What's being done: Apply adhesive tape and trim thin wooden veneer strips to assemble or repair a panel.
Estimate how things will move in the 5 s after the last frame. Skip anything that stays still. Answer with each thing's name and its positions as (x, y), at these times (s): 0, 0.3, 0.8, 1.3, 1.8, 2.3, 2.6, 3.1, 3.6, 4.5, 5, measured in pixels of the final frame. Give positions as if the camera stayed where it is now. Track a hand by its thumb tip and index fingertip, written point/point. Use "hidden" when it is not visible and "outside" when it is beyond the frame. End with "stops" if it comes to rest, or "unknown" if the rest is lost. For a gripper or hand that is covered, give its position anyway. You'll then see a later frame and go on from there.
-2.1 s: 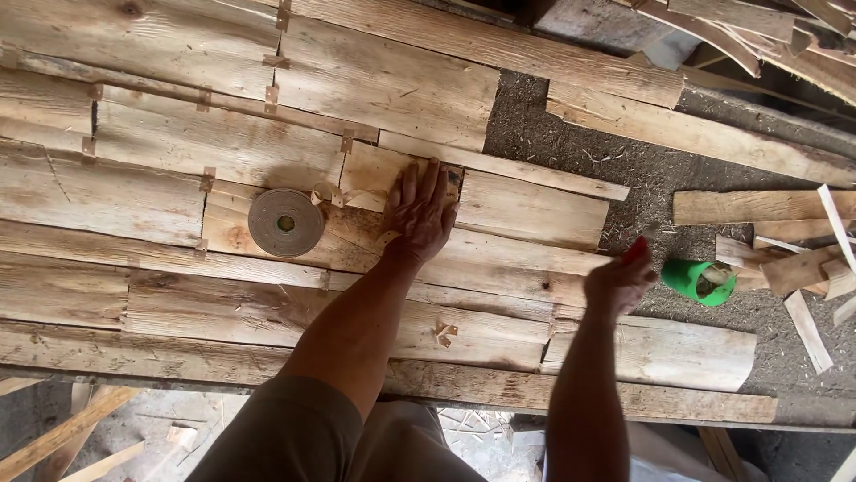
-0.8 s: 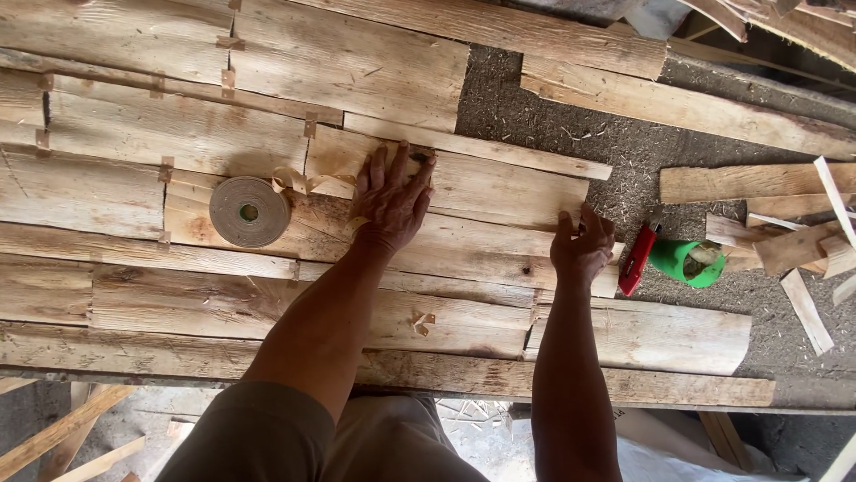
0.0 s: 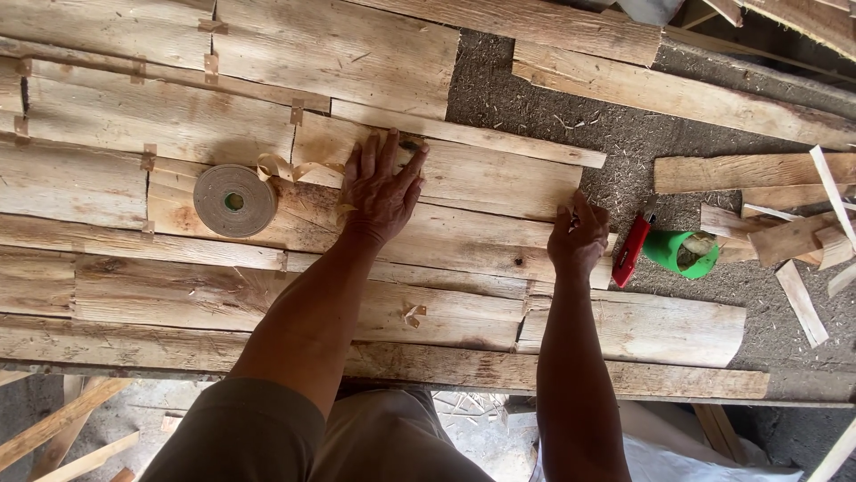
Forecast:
short rectangular veneer piece: (502, 182) (501, 180) (499, 180) (497, 179) (495, 175) (493, 174) (494, 173) (494, 175) (495, 173) (520, 180) (524, 182)
left hand: (421, 181)/(427, 143) (419, 178)/(428, 146) (420, 179)/(423, 145) (418, 178)/(423, 144) (418, 175)/(422, 140) (403, 168)/(411, 136) (421, 173)/(416, 169) (452, 204)/(428, 164) stops
right hand: (560, 209)/(575, 195) (561, 209)/(576, 195) (560, 203)/(575, 192) (564, 202)/(573, 192) (558, 202)/(571, 191) (557, 202)/(576, 189) (556, 202)/(570, 191) (554, 202)/(564, 193) (556, 204)/(580, 188) (442, 158)/(441, 114) (441, 146)/(440, 117)

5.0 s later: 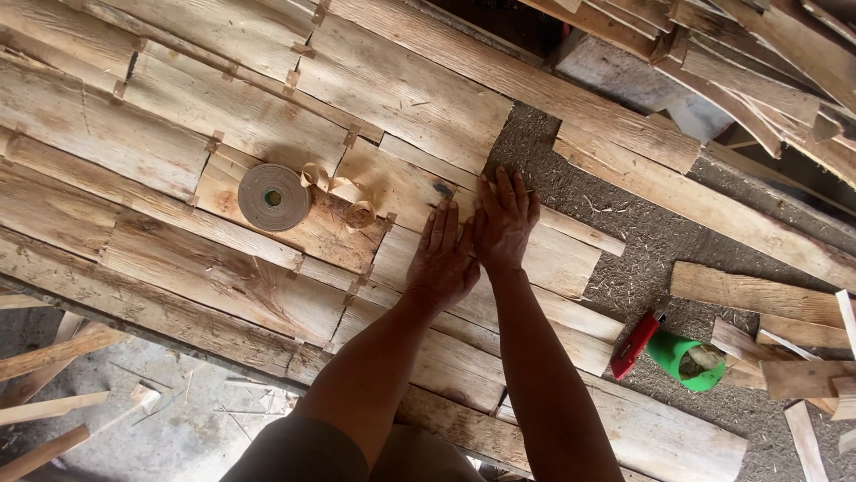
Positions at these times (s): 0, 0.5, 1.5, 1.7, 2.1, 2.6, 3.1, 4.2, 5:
red utility knife: (637, 344) (637, 344) (645, 327) (642, 328) (645, 340) (607, 296) (462, 173) (425, 147) (443, 151)
short rectangular veneer piece: (546, 254) (544, 253) (514, 240) stops
left hand: (474, 256)/(466, 215) (477, 256)/(468, 213) (476, 258)/(466, 215) (475, 259)/(465, 216) (473, 259)/(466, 215) (473, 265)/(458, 218) (372, 147)/(382, 115) (384, 140)/(391, 120) (392, 142)/(391, 120)
right hand: (477, 200)/(482, 175) (475, 187)/(481, 177) (621, 325)/(657, 324) (628, 332)/(657, 304) (634, 354)/(657, 348) (589, 307)/(599, 294) (480, 182)/(480, 170) (457, 155)/(449, 147) (477, 165)/(467, 157)

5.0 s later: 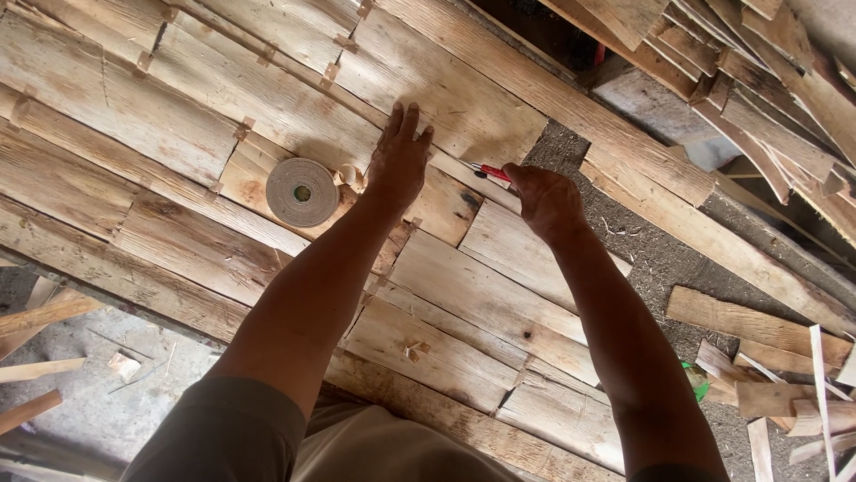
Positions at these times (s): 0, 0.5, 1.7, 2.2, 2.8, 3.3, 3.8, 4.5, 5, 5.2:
red utility knife: (494, 173) (503, 177) (554, 201) (629, 230) (635, 241) stops
right hand: (517, 186)/(507, 176) (526, 189)/(514, 179) (576, 213)/(557, 196) (622, 237)/(639, 222) (505, 182)/(505, 184) (509, 181)/(509, 184) (513, 186)/(514, 192) (518, 187)/(508, 193) (512, 189)/(510, 198) (505, 185)/(503, 194)

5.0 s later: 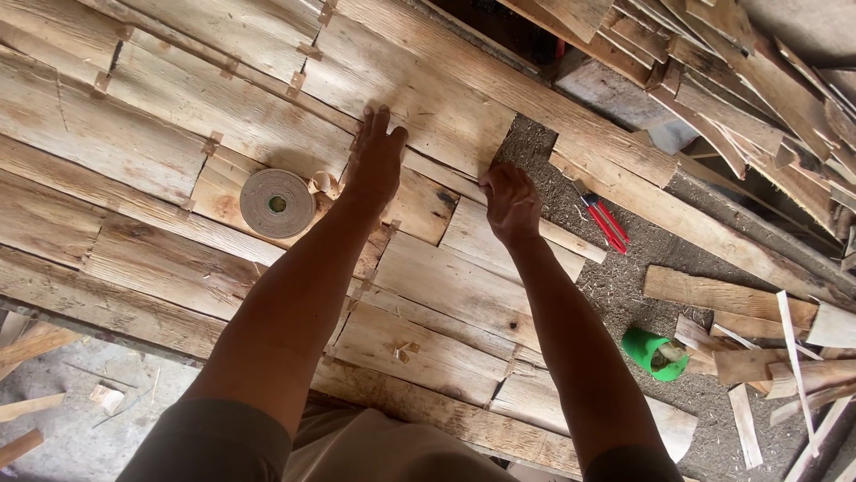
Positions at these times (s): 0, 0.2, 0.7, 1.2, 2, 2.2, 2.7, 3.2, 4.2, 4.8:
left hand: (398, 142)/(400, 140) (398, 142)/(399, 140) (393, 143)/(399, 130) (391, 142)/(400, 128) (398, 152)/(400, 124) (395, 147)/(399, 122) (403, 162)/(402, 117) (404, 161)/(403, 115) (405, 144)/(406, 114) (401, 142)/(405, 114)
right hand: (486, 179)/(485, 187) (479, 176)/(478, 184) (459, 168)/(455, 171) (464, 167)/(468, 169) (522, 418)/(520, 417) (516, 267)/(515, 267) (506, 137)/(510, 142) (499, 137)/(504, 146) (605, 258)/(608, 257) (600, 253)/(603, 251)

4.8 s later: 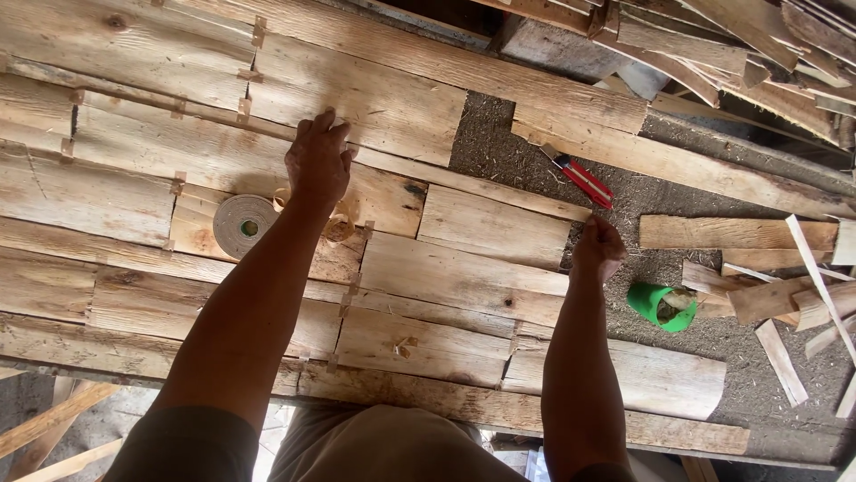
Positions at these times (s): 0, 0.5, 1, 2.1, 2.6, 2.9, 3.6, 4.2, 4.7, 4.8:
short rectangular veneer piece: (494, 228) (494, 228) (494, 228) (497, 229) (500, 233) (501, 235) (484, 261) stops
left hand: (352, 154)/(348, 126) (338, 142)/(332, 110) (436, 260)/(423, 215) (437, 261)/(429, 220) (436, 261)/(427, 220) (433, 260)/(427, 220) (427, 320)/(422, 284) (314, 301)/(313, 303) (265, 317)/(266, 308) (262, 317)/(264, 311)
right hand: (590, 220)/(593, 217) (596, 233)/(605, 228) (581, 243)/(583, 238) (575, 239)/(574, 235) (572, 240)/(574, 233) (570, 242)/(572, 233) (587, 244)/(593, 232) (527, 356)/(524, 346) (507, 394)/(507, 383) (499, 390)/(498, 379)

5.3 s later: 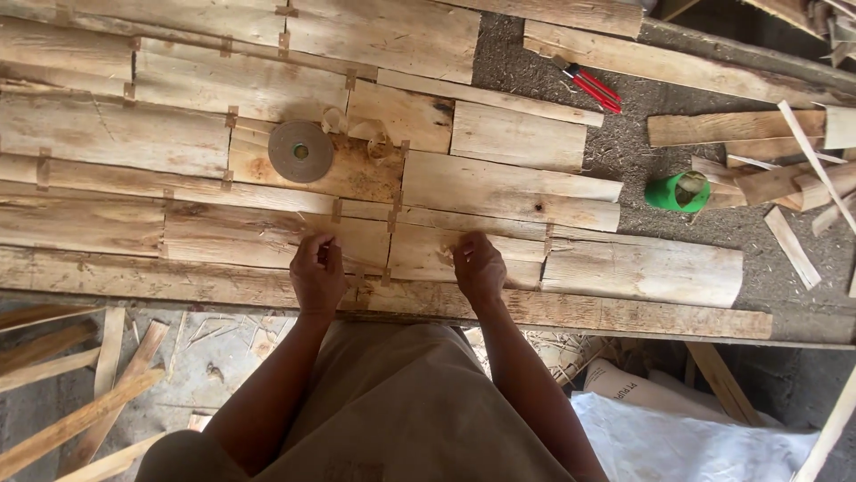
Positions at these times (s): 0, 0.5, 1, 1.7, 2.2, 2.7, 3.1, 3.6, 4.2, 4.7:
green plastic cup: (678, 191) (678, 191) (678, 191) (678, 191) (647, 194) (641, 209) (652, 202) stops
small curled piece of brown tape: (448, 252) (422, 264) (428, 279) (423, 275) (442, 298) (444, 287) (579, 264) (614, 254) (646, 216) (630, 201)
left hand: (334, 242)/(331, 236) (420, 272)/(415, 260) (424, 267)/(426, 272) (420, 266)/(418, 270) (434, 302)/(430, 299) (459, 302)/(437, 285) (579, 274)/(572, 246) (612, 255)/(612, 252) (641, 214)/(642, 210) (628, 194)/(610, 176)
right hand: (455, 247)/(463, 242) (442, 257)/(443, 258) (436, 270)/(435, 274) (571, 239)/(588, 230) (621, 200)/(687, 174) (613, 216)/(683, 189) (598, 272)/(597, 247) (618, 261)/(615, 261) (654, 222)/(653, 221) (642, 195)/(654, 194)

